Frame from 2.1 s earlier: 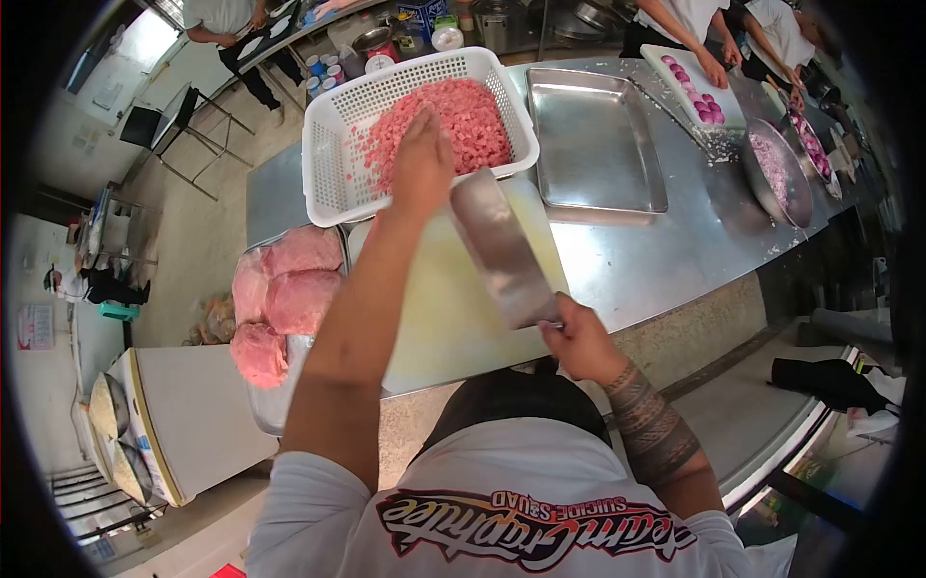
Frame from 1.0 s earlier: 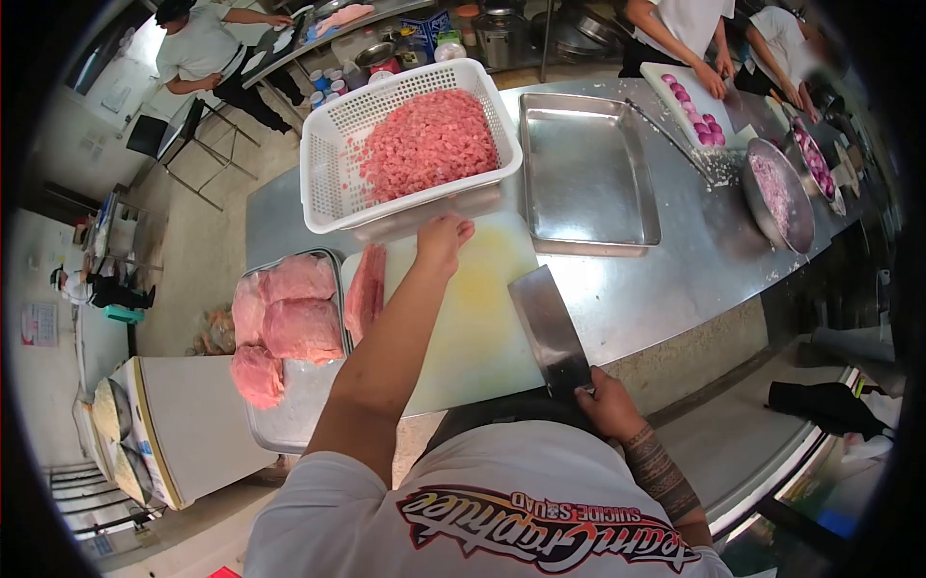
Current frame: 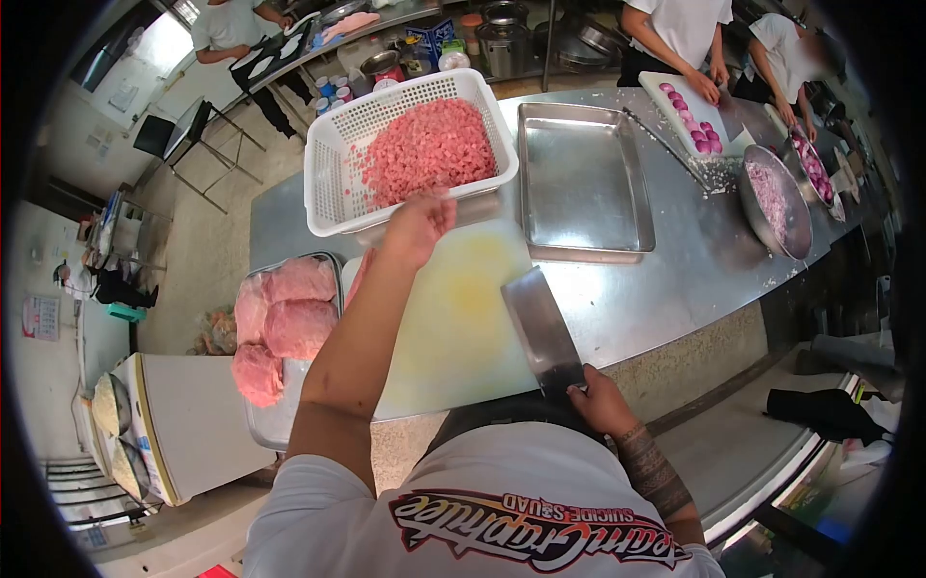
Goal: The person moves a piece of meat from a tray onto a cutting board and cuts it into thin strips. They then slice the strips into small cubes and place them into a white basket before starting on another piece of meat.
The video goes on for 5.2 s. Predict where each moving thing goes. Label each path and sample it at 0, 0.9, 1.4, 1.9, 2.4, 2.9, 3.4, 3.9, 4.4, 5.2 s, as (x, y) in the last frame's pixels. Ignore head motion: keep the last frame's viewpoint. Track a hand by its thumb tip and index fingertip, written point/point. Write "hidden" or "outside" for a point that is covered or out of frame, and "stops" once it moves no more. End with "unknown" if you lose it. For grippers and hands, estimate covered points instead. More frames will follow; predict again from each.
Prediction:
steel cleaver: (543, 329) (544, 339) (545, 338) (533, 332) (518, 330) (508, 331) (504, 326) (491, 320) (480, 311) (453, 300)
white perforated basket of diced meat: (409, 152) (409, 152) (409, 152) (407, 152) (408, 174) stops
long slab of raw pink meat: (357, 280) (357, 280) (357, 280) (357, 280) (357, 280) (368, 289) (371, 290) (376, 286) (370, 296) (410, 293)
left hand: (435, 195)/(441, 192) (450, 196)/(453, 199) (461, 208)/(465, 210) (434, 189)/(430, 179) (434, 251)/(433, 224) (376, 309)/(353, 294) (374, 316)/(357, 297) (375, 314)/(358, 292) (370, 286)/(358, 291) (397, 321)/(390, 320)
right hand: (571, 390)/(582, 382) (568, 401)/(581, 393) (568, 399)/(578, 387) (563, 389)/(575, 382) (556, 383)/(569, 376) (552, 384)/(560, 373) (549, 377)/(551, 366) (539, 366)/(537, 358) (525, 360)/(527, 352) (487, 346)/(486, 338)

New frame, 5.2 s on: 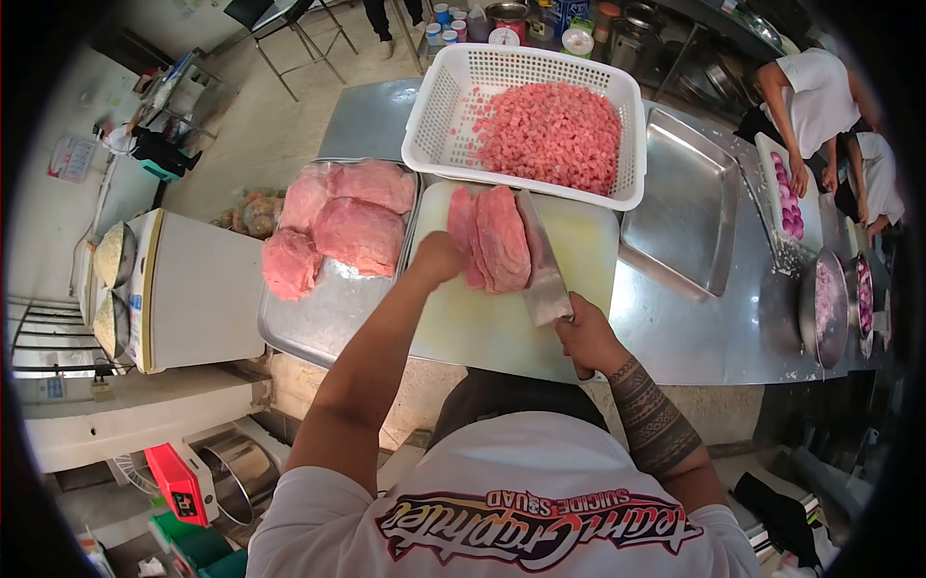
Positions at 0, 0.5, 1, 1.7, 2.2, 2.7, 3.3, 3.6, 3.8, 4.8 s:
steel cleaver: (540, 263) (519, 252) (513, 250) (510, 275) (510, 251) (523, 258) (571, 281) (568, 280) (562, 281) (534, 287)
long slab of raw pink meat: (489, 238) (483, 242) (483, 241) (483, 254) (479, 241) (484, 260) (499, 296) (501, 300) (499, 298) (503, 289)
left hand: (466, 261)/(457, 257) (470, 246)/(449, 238) (468, 241)/(463, 244) (501, 275)/(474, 255) (458, 206)/(432, 199) (474, 199)/(467, 205) (495, 328)/(524, 308) (496, 322)/(517, 312) (501, 320)/(528, 308) (500, 302)/(487, 269)
right hand: (557, 321)/(556, 312) (539, 326)/(547, 312) (539, 312)/(534, 294) (528, 350)/(534, 329) (537, 324)/(542, 308) (552, 326)/(559, 318) (591, 357)/(596, 339) stops

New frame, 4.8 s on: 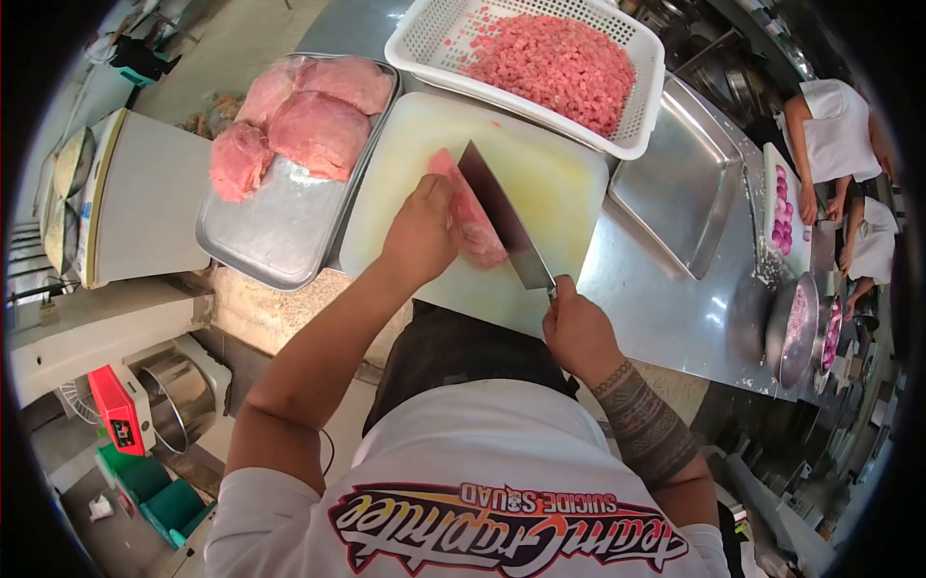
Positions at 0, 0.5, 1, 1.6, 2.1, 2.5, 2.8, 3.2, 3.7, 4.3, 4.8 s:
steel cleaver: (505, 217) (495, 216) (452, 173) (461, 164) (461, 175) (485, 191) (529, 186) (492, 199) (457, 169) (465, 198) (483, 170)
long slab of raw pink meat: (469, 212) (468, 214) (461, 197) (466, 178) (467, 178) (468, 178) (476, 176) (479, 173) stops
left hand: (463, 226)/(455, 185) (461, 225)/(456, 178) (455, 219)/(447, 185) (456, 199)/(449, 155) (457, 201)/(450, 158) (462, 203)/(448, 161) (455, 199)/(444, 165) (456, 199)/(450, 168) (448, 199)/(448, 170) (451, 199)/(447, 171) (454, 193)/(446, 167)
right hand: (554, 313)/(558, 294) (557, 332)/(562, 311) (506, 272)/(511, 262) (508, 275)/(511, 263) (507, 280)/(512, 265) (526, 288)/(533, 276) (550, 313)/(564, 291) (538, 327)/(545, 309) (504, 285)/(508, 273) (511, 307)/(514, 297) (522, 279)/(529, 269)

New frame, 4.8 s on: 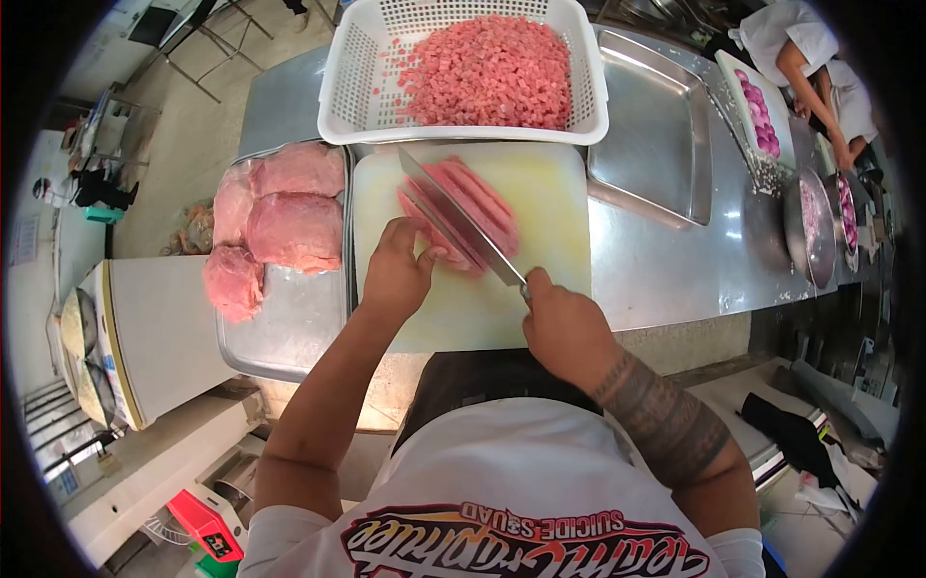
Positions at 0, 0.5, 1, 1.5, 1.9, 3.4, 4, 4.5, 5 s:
steel cleaver: (460, 218) (452, 249) (413, 213) (449, 233) (490, 231) (429, 243) (408, 220) (526, 227) (590, 265)
left hand: (442, 248)/(424, 227) (437, 249)/(426, 228) (434, 251)/(424, 233) (438, 250)/(422, 229) (430, 254)/(434, 234) (430, 247)/(423, 239) (425, 252)/(420, 240) (445, 234)/(448, 204) (441, 289)/(441, 277)
right hand: (536, 308)/(539, 296) (544, 351)/(541, 341) (487, 292)/(488, 280) (525, 313)/(528, 304) (557, 338)/(563, 317) (511, 334)/(511, 327) (480, 292)/(482, 280) (571, 348)/(581, 323) (589, 364)/(603, 347)

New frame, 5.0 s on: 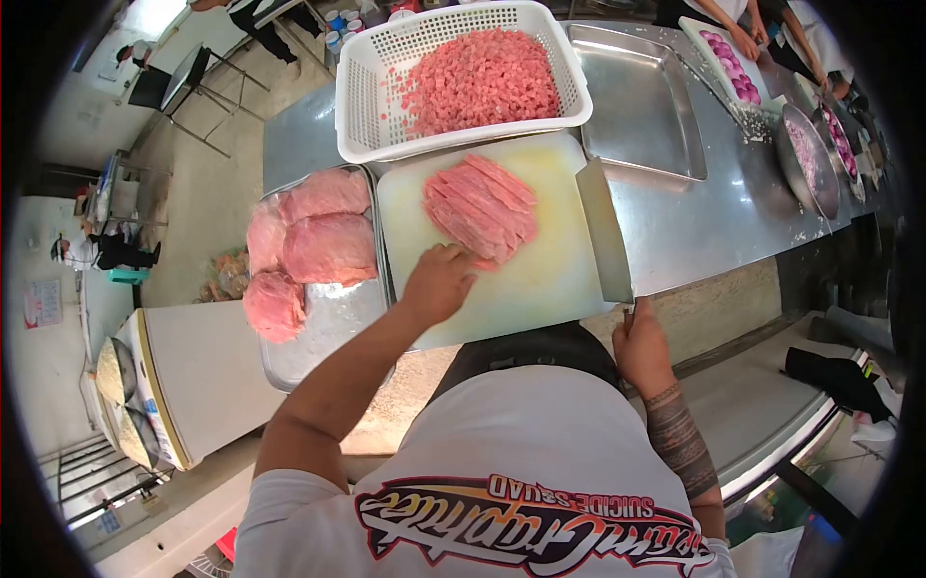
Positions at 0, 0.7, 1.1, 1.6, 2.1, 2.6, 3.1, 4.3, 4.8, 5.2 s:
steel cleaver: (605, 233) (606, 233) (603, 228) (602, 221) (593, 217) (591, 216) (572, 204) (564, 204) (563, 208) (556, 207)
long slab of raw pink meat: (480, 210) (488, 208) (479, 206) (481, 207) (485, 212) (499, 232) (497, 253) (496, 246) stops
left hand: (473, 277)/(471, 266) (494, 214)/(497, 209) (490, 292)/(491, 284) (480, 258)/(521, 199) (465, 250)/(511, 186) (508, 272)/(495, 199) (515, 207)/(470, 208) (538, 258)/(484, 215) (542, 254)/(477, 210) (539, 248)/(477, 214)
right hand: (623, 325)/(633, 308) (614, 326)/(624, 317) (611, 325)/(623, 308) (614, 317)/(624, 305) (608, 314)/(619, 292) (613, 308)/(624, 297) (624, 282)/(628, 271) (625, 279)/(626, 257) (622, 275)/(622, 250) (614, 278)/(613, 253)

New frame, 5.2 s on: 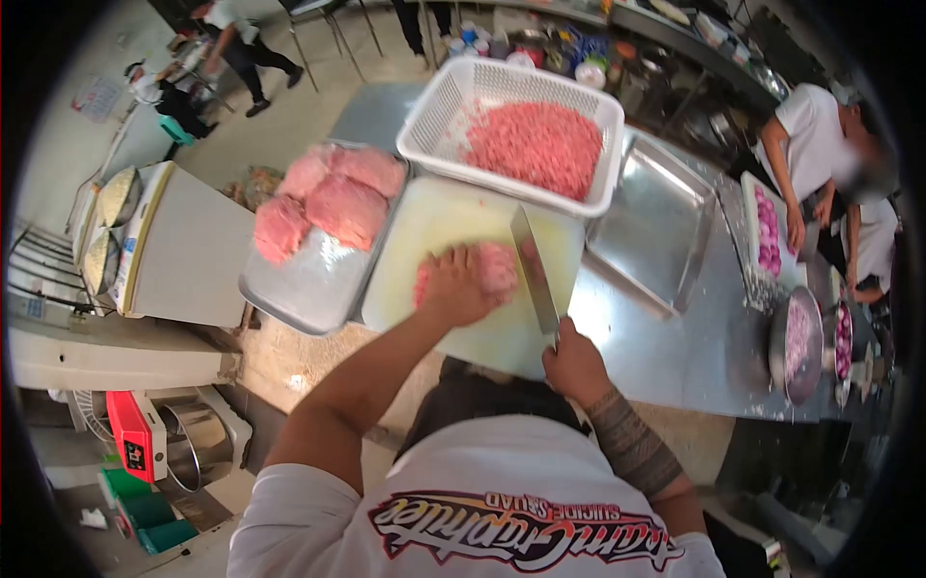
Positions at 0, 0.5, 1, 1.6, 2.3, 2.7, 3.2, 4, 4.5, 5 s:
steel cleaver: (534, 270) (529, 267) (514, 250) (519, 250) (497, 232) (497, 246) (503, 261) (491, 253) (499, 269) (497, 267)
left hand: (504, 297)/(470, 245) (502, 265)/(490, 239) (501, 264)/(497, 244) (494, 252)/(488, 235) (488, 267)/(488, 247) (490, 266)/(486, 247) (487, 262)/(483, 246) (484, 271)/(479, 247) stops
right hand: (552, 350)/(562, 331) (550, 341)/(559, 337) (541, 328)/(545, 316) (545, 325)/(550, 312) (525, 298)/(531, 283) (524, 323)/(530, 303) (533, 343)/(537, 329) (522, 331)/(525, 319) (528, 350)/(534, 331) (532, 356)/(535, 336)

